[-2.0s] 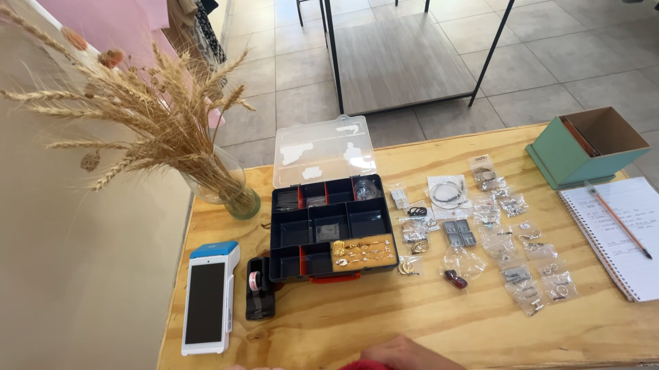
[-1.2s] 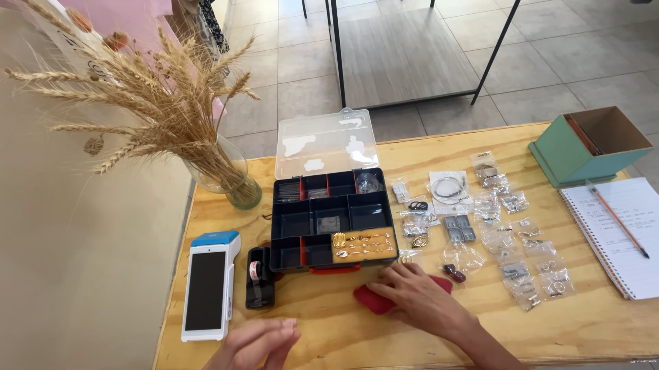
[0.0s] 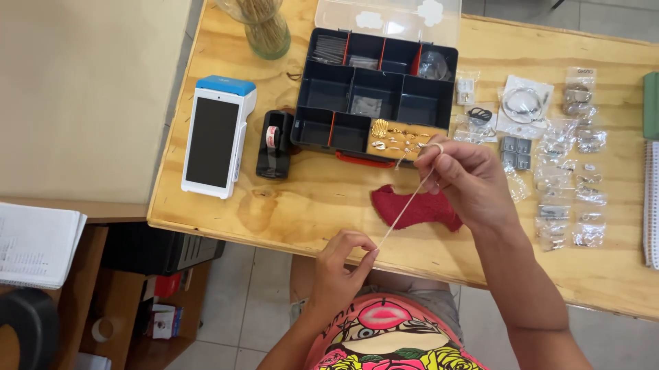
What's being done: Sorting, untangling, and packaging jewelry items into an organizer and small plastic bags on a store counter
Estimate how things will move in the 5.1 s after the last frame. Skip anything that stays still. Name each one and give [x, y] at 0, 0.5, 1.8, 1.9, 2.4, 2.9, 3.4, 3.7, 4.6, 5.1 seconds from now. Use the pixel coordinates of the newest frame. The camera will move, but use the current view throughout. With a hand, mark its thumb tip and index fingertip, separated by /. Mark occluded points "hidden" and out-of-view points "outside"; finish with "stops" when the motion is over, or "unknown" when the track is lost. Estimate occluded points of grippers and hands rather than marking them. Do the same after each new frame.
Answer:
thin silver chain: [408, 203] [402, 195] [368, 232] [362, 210] [354, 175] [330, 181] [331, 199] [338, 206] [283, 201] [284, 195]
left hand: [375, 249]/[372, 251] [380, 192]/[415, 191] [400, 197]/[381, 199] [401, 198]/[374, 211] [329, 129]/[353, 143] [290, 145]/[297, 151] [306, 160]/[294, 156] [289, 166]/[298, 161] [272, 191]/[308, 177] [283, 230]/[287, 221]
right hand: [438, 161]/[419, 163] [405, 202]/[400, 190] [403, 174]/[406, 162] [413, 179]/[404, 163] [376, 205]/[370, 198] [382, 216]/[380, 210] [382, 235]/[387, 237] [385, 241]/[390, 244] [330, 205]/[335, 192] [310, 214]/[310, 205]

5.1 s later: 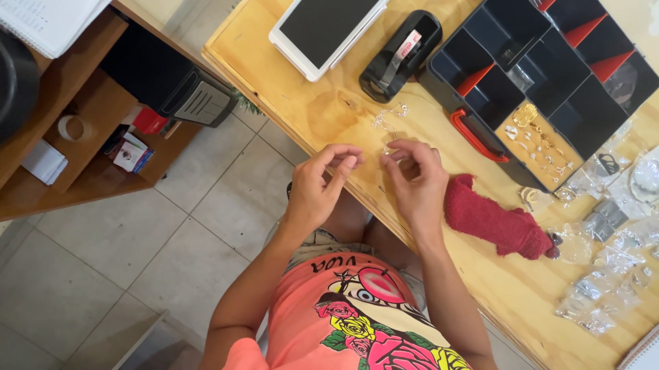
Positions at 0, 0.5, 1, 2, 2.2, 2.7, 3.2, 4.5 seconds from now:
thin silver chain: [386, 125] [387, 127] [386, 126] [399, 119] stops
small clear plastic bag: [521, 79] [521, 79] [521, 79] [503, 70] [514, 65] [510, 181] [480, 191] [426, 171]
left hand: [355, 160]/[362, 152] [351, 154]/[359, 151] [357, 156]/[363, 152] [401, 174]/[407, 169] [440, 182]/[446, 179] [503, 189]/[510, 174] [491, 206]/[491, 193] [438, 176]/[435, 166]
right hand: [379, 158]/[387, 149] [382, 166]/[392, 153] [387, 162]/[396, 155] [519, 82]/[527, 72] [522, 78]/[523, 83] [489, 196]/[526, 150] [459, 220]/[483, 194] [421, 185]/[432, 178]

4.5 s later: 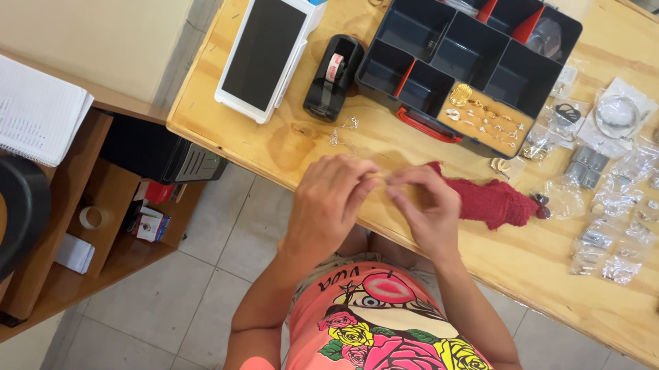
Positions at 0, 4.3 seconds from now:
small clear plastic bag: [380, 177] [415, 125]
left hand: [381, 181]/[377, 172] [432, 149]/[403, 163]

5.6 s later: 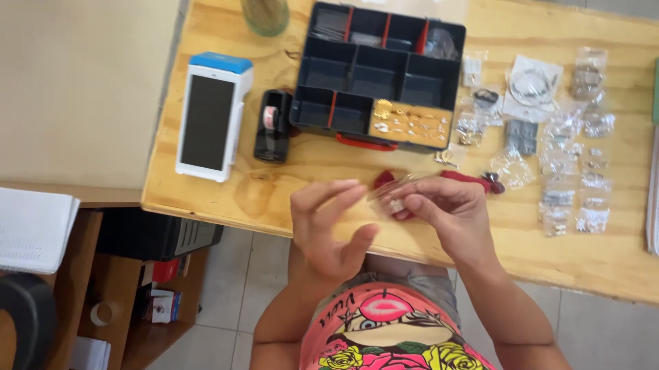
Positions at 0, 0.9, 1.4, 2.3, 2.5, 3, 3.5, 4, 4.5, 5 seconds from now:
red polishing cloth: [448, 182] [448, 182] [448, 182] [448, 182] [448, 182] [461, 176] [445, 175] [439, 183] [437, 199] [404, 207]
thin silver chain: [396, 207] [577, 231] [367, 224] [250, 187] stops
small clear plastic bag: [394, 197] [581, 228] [368, 223] [252, 184] stops
small clear plastic bag: hidden [369, 45] [369, 45] [369, 45] [369, 45] [369, 45] [369, 45] [371, 69] [374, 98] [378, 133]
left hand: [376, 231]/[358, 188] [388, 218]/[386, 217] [345, 217]/[347, 211] [284, 204]/[274, 189] [337, 231]/[328, 228] [405, 222]/[413, 204] [425, 233]/[421, 208] [414, 228]/[415, 212] [418, 224]/[420, 203] [400, 220]/[400, 202]
right hand: [400, 204]/[399, 197] [613, 220]/[604, 228] [387, 219]/[392, 199] [440, 222]/[436, 222] [458, 246]/[463, 267] [556, 244]/[526, 271] [479, 92]/[473, 87] [349, 50]/[356, 58] [354, 39]/[351, 35] [377, 129]/[378, 118]

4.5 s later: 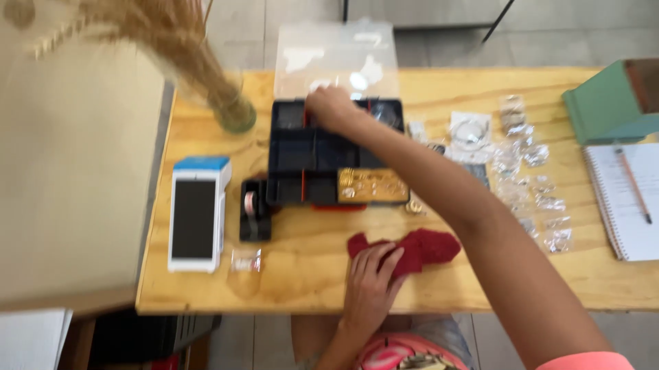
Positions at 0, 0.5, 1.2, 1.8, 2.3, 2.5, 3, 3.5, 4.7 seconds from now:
red polishing cloth: [408, 251] [408, 266] stops
thin silver chain: hidden [352, 205] [343, 263] [327, 258] [314, 253] [315, 254] [307, 246] [307, 246] [326, 238]
small clear plastic bag: [339, 169] [346, 201] [333, 264] [318, 250] [306, 252] [303, 246] [317, 144] [309, 120] [335, 162]
left hand: [406, 271]/[402, 251] [385, 273]/[382, 256] [333, 274]/[319, 263] [319, 258]/[305, 243] [312, 249]/[304, 232] [311, 250]/[300, 234] [310, 278]/[313, 257] [303, 282]/[302, 270] [329, 232]/[322, 229]
right hand: [315, 117]/[312, 115] [347, 196]/[346, 186] [337, 268]/[333, 254] [328, 239]/[327, 238] [319, 247]/[320, 246] [317, 241]/[317, 241] [340, 140]/[336, 145] [320, 113]/[319, 115] [361, 233]/[345, 198]

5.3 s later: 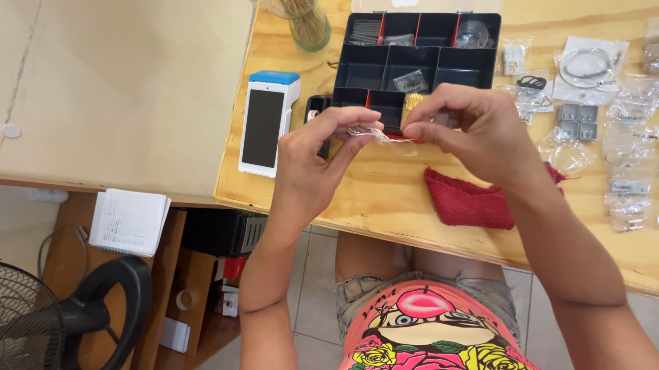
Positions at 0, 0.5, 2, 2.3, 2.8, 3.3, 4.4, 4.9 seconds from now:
red polishing cloth: [476, 200] [476, 200] [476, 200] [476, 200] [491, 195] [435, 125] [492, 195] [497, 192]
thin silver chain: [375, 135] [382, 123] [403, 187] [426, 165] [315, 106] [406, 183] [301, 143] [303, 194]
left hand: [372, 134]/[378, 121] [358, 121]/[373, 105] [430, 189]/[434, 195] [376, 142]/[382, 138] [308, 115]/[313, 127] [382, 156]/[392, 169] unknown
right hand: [403, 134]/[406, 128] [396, 125]/[400, 127] [417, 156]/[418, 173] [528, 207]/[506, 224] [475, 223]/[466, 189] [463, 108]/[442, 108] [500, 184]/[504, 196] [496, 178]/[501, 193]

